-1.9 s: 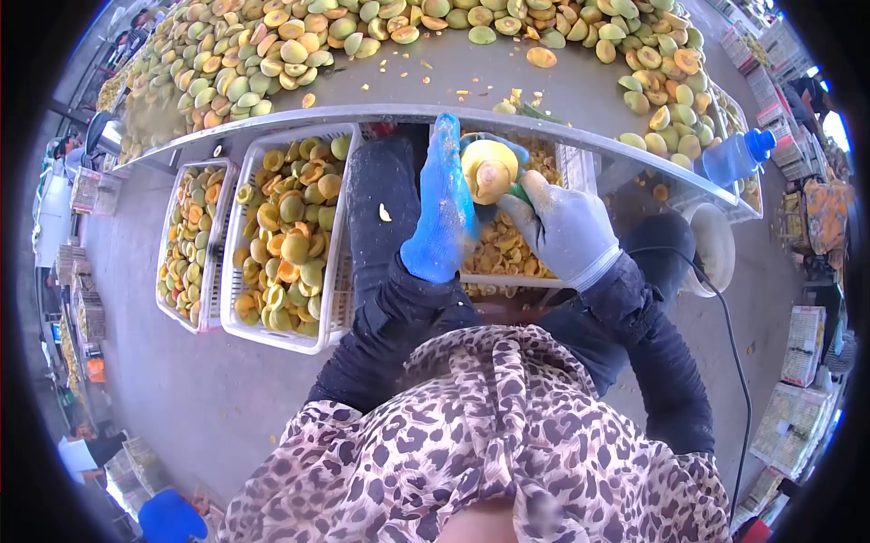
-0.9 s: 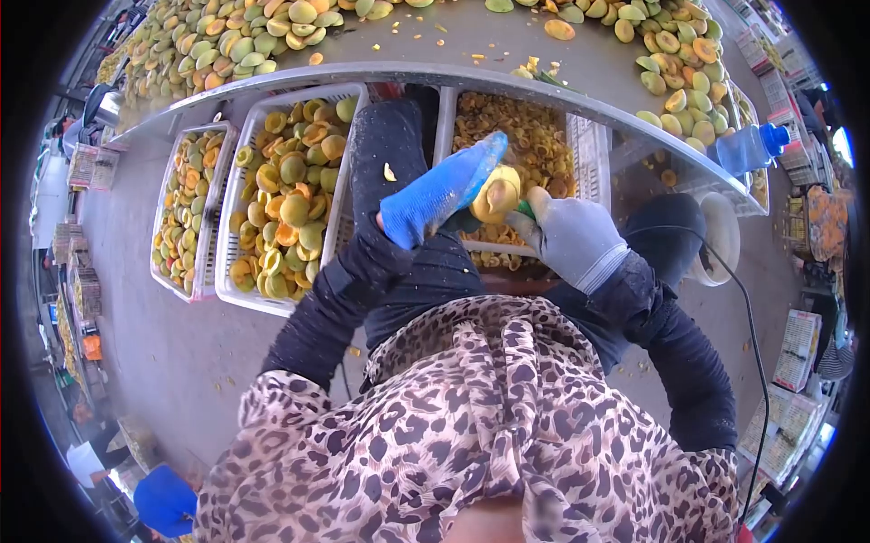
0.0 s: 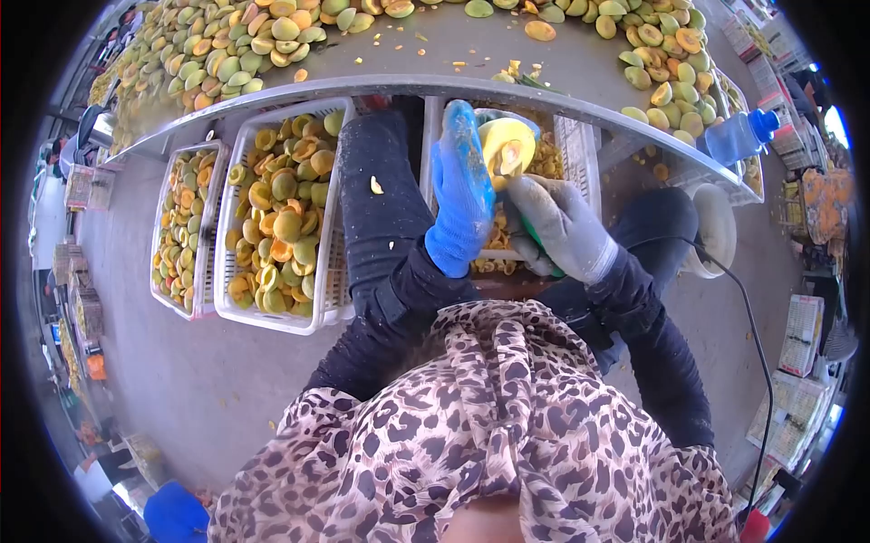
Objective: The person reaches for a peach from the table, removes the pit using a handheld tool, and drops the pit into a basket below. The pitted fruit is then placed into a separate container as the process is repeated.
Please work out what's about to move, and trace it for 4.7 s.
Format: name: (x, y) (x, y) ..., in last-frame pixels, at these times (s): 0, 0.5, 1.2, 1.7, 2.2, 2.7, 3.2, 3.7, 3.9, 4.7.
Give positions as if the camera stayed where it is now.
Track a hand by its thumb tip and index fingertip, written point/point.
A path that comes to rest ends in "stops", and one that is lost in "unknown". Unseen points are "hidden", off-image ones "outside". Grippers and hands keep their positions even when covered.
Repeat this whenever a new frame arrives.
green-handled pitting tool: (527, 224) (537, 221) (536, 218) (546, 220) (533, 154) (602, 83) (523, 15) (513, 136) (509, 160) (541, 202)
yellow peach half: (504, 149) (517, 152) (513, 150) (476, 129) (502, 158) hidden hidden hidden hidden hidden
orange peach half: (540, 30) (540, 30) (540, 30) (540, 30) (540, 30) (540, 30) (514, 21) (483, 115) (494, 137) (516, 150)
peach pit: (508, 155) (511, 161) (510, 162) (526, 169) hidden hidden hidden hidden hidden hidden
left hand: (478, 119)/(488, 100) (492, 94)/(535, 114) (472, 87)/(522, 118) (454, 95)/(494, 98) (471, 127)/(501, 133) (295, 116)/(291, 106) (416, 62)/(440, 59) (447, 100)/(474, 97) (455, 98)/(497, 102) (480, 115)/(521, 110)
right hand: (516, 178)/(501, 212) (528, 177)/(533, 240) (527, 182)/(535, 239) (538, 182)/(543, 230) (527, 160)/(544, 150) (587, 89)/(604, 82) (517, 27)/(528, 21) (514, 140)/(526, 135) (510, 167)/(519, 170) (549, 185)/(545, 243)

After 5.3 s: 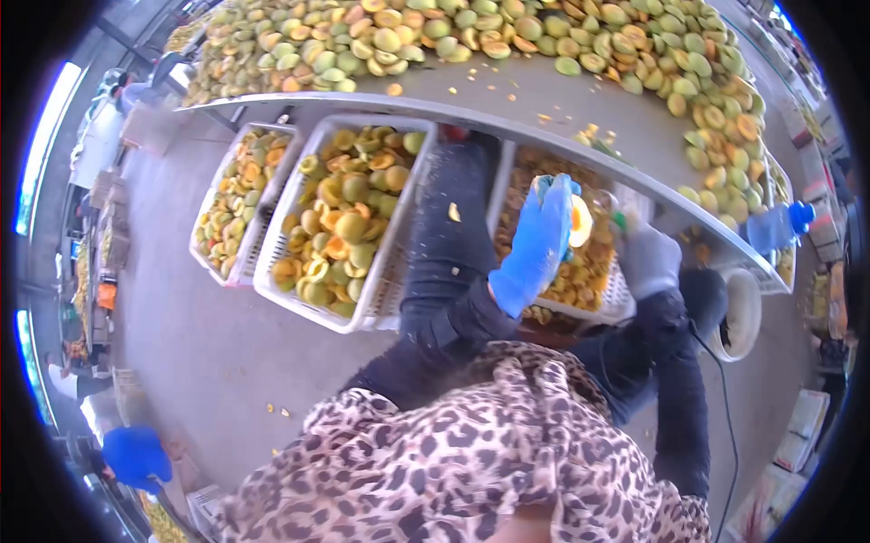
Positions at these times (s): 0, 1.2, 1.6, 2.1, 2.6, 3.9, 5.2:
green-handled pitting tool: (620, 219) (653, 94) (630, 158) (604, 227) (589, 241) (625, 213) (593, 142)
large pale yellow peach half: hidden hidden (569, 157) (592, 197) (579, 212) (568, 192) hidden
red-blushed peach half: hidden hidden hidden (639, 141) (639, 141) (639, 141) (558, 151)
yellow peach half: hidden (633, 107) (542, 108) stops
peach pit: hidden hidden (571, 156) (592, 201) (583, 217) (602, 215) hidden
left hand: (562, 203)/(564, 181) (563, 110)/(570, 101) (571, 136)/(580, 129) (582, 160)/(599, 151) (542, 155)/(594, 165) (546, 156)/(562, 151) (578, 154)/(584, 137)
right hand: (613, 222)/(626, 224) (648, 104)/(655, 95) (621, 163)/(632, 157) (598, 236)/(612, 242) (586, 255)/(574, 272) (629, 216)/(639, 236) (583, 148)/(588, 136)

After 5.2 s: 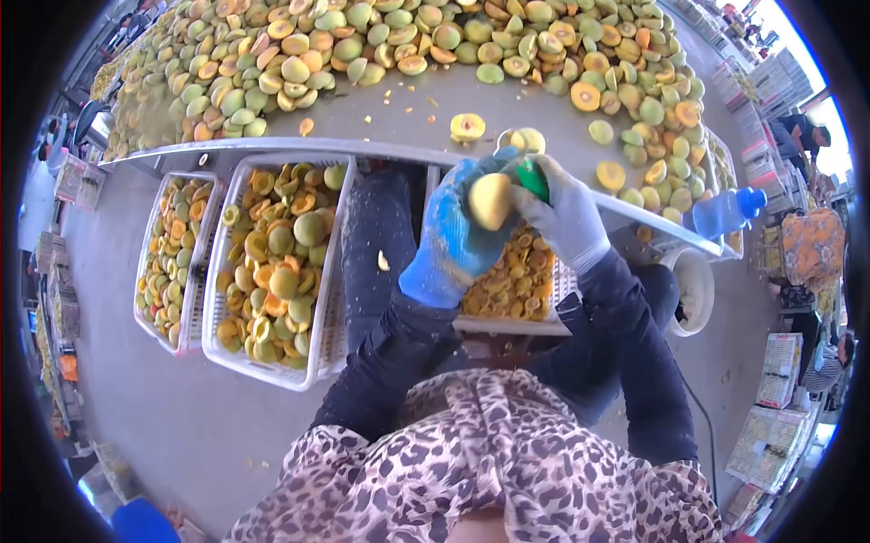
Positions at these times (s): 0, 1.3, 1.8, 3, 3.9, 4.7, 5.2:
green-handled pitting tool: (529, 175) (530, 314) (549, 341) (581, 238) (553, 230) (544, 329) (545, 336)
red-blushed peach half: (491, 200) (563, 295) (548, 305) hidden hidden hidden hidden
yellow-green peach half: (527, 141) (527, 141) (527, 141) (527, 141) (506, 196) (508, 229) (518, 254)
peach pit: hidden hidden hidden hidden (525, 206) (530, 273) (548, 249)
left hand: (513, 198)/(519, 174) (542, 245)/(563, 215) (562, 247)/(565, 271) (329, 198)/(326, 188) (488, 185)/(518, 164) (533, 219)/(565, 225) (555, 260)/(559, 269)
right hand: (518, 185)/(522, 168) (545, 288)/(522, 325) (544, 312)/(538, 341) (570, 244)/(588, 241) (535, 237)/(558, 227) (541, 303)/(534, 342) (536, 309)/(545, 354)

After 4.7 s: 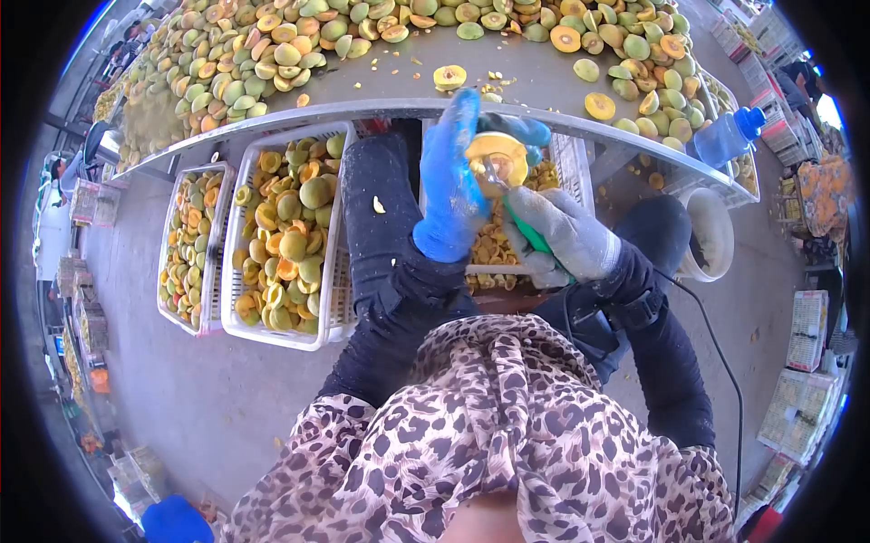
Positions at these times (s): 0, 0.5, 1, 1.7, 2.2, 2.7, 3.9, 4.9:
green-handled pitting tool: (525, 228) (532, 243) (557, 169) (579, 126) (441, 66) (472, 154) (542, 170) (582, 85)
yellow-green peach half: (496, 160) (512, 186) (476, 159) hidden hidden hidden hidden hidden
yellow peach half: (450, 77) (450, 77) (450, 77) (450, 77) (439, 73) (442, 137) (468, 162) hidden
peach pit: (498, 167) (524, 156) (542, 149) hidden hidden hidden hidden hidden
peach pit: hidden hidden hidden hidden hidden (447, 138) (554, 143) hidden
left hand: (483, 108)/(527, 121) (518, 149)/(535, 171) (440, 127)/(476, 128) (309, 138)/(313, 141) (384, 111)/(397, 97) (404, 109)/(443, 95) (444, 131)/(471, 134) (366, 124)/(382, 116)
right hand: (513, 196)/(519, 247) (517, 212)/(535, 263) (543, 176)/(554, 194) (561, 130)/(578, 128) (443, 83)/(449, 70) (464, 164)/(478, 168) (523, 172)/(538, 187) (580, 103)/(585, 88)

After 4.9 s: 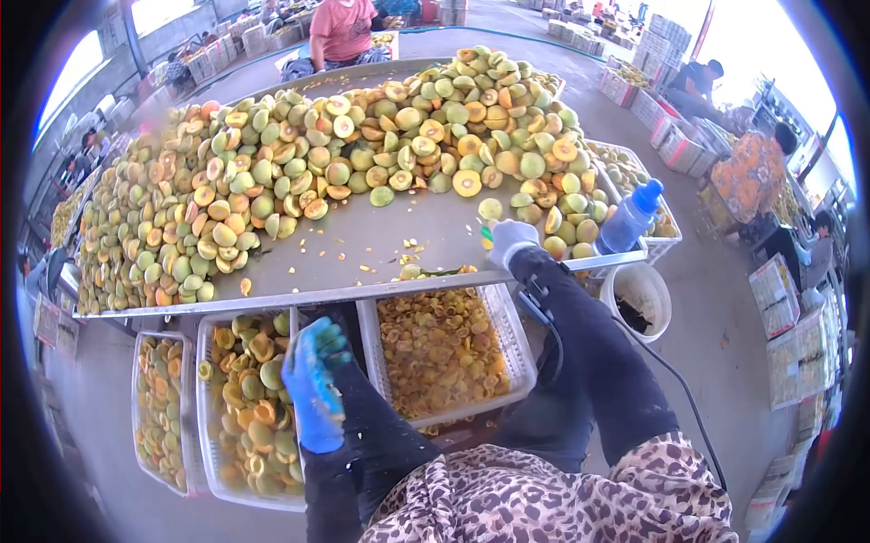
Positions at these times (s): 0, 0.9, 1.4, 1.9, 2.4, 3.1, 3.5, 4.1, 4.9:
green-handled pitting tool: (487, 233) (435, 370) (450, 410) (453, 344) (469, 263) (481, 198) (408, 278) (434, 362) hidden
golden peach half: hidden (417, 321) (418, 351) (424, 324) hidden hidden hidden hidden hidden
pale green peach half: (489, 209) (489, 209) (489, 209) (489, 209) (489, 209) (446, 267) (416, 308) (415, 327) (422, 331)
left hand: (309, 335)/(321, 322) (377, 337)/(404, 326) (391, 340)/(432, 346) (387, 331)/(410, 320) (408, 356)/(408, 352) (296, 323)/(297, 309) (376, 277)/(401, 270) (373, 331)/(409, 313) (375, 357)/(413, 319)
right hand: (488, 252)/(491, 234) (432, 381)/(441, 373) (437, 393)/(453, 423) (448, 352)/(466, 345) (445, 355)/(460, 353) (484, 206)/(486, 197) (409, 290)/(400, 272) (431, 371)/(443, 368) (438, 378)/(429, 390)

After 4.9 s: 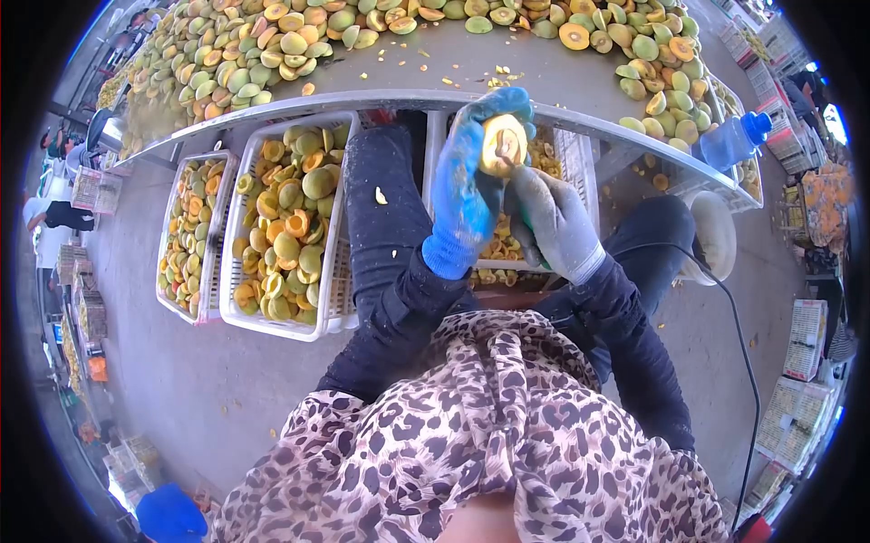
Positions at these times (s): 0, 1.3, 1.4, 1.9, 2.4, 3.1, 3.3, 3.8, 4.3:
green-handled pitting tool: hidden hidden (518, 230) (530, 229) (552, 187) (563, 185) (548, 241) (582, 40) (512, 49)
pale green peach half: (502, 145) (488, 163) (489, 161) (516, 167) (473, 124) hidden hidden hidden hidden
orange-fleshed peach half: (574, 37) (574, 37) (574, 37) (574, 37) (574, 37) (574, 37) (574, 37) (538, 43) (482, 57)
peach pit: (506, 147) (484, 171) (488, 169) (520, 169) (538, 169) hidden hidden hidden hidden
left hand: (452, 120)/(506, 100) (466, 116)/(510, 135) (460, 105)/(512, 130) (504, 117)/(536, 153) (439, 98)/(481, 98) (331, 156)/(320, 148) (287, 201)/(273, 194) (430, 88)/(435, 80) (430, 72)/(440, 57)
right hand: (517, 180)/(499, 198) (498, 193)/(505, 233) (506, 194)/(502, 244) (521, 189)/(524, 250) (542, 177)/(547, 193) (550, 195)/(566, 196) (537, 247)/(550, 238) (579, 50)/(588, 35) (497, 71)/(492, 57)

